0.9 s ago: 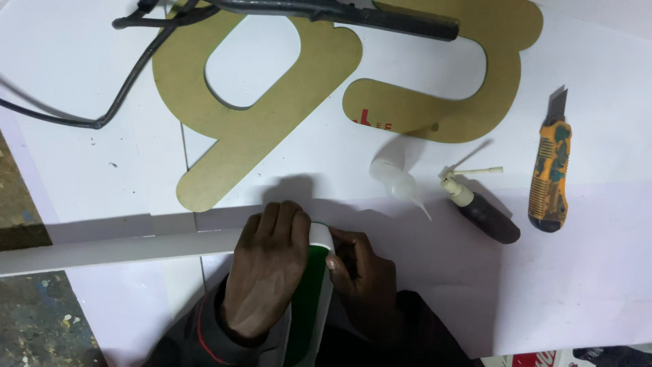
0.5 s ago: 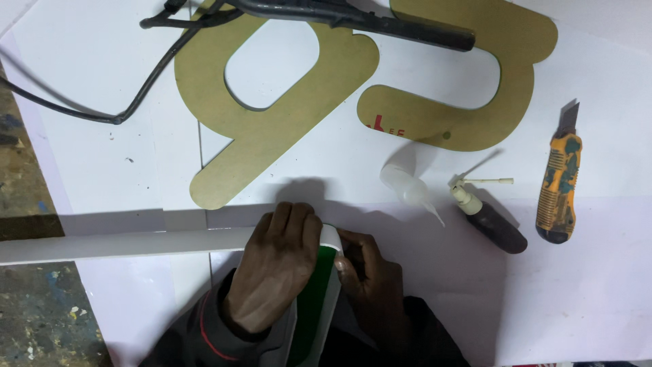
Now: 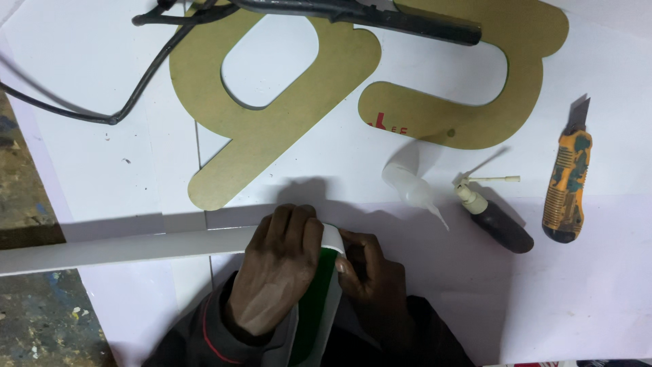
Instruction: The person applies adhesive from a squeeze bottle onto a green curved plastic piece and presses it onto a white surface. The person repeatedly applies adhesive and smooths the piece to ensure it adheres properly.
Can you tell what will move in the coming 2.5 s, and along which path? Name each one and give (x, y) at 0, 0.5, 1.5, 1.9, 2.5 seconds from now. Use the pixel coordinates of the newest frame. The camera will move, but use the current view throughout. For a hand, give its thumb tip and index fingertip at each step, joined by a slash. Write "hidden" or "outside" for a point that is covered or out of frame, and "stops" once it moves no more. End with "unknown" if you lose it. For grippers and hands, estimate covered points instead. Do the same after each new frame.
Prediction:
green curved plastic piece: (314, 301) (314, 302) (317, 300) (319, 299) (290, 294)
long white plastic strip: (194, 244) (194, 246) (199, 248) (204, 248) (145, 258)
left hand: (300, 234)/(310, 234) (302, 235)/(309, 235) (329, 248)/(333, 248) (320, 257)/(323, 242) (299, 224)/(292, 212)
right hand: (340, 258)/(346, 233) (339, 261)/(345, 234) (350, 275)/(351, 253) (355, 271)/(355, 251) (356, 265)/(354, 242)

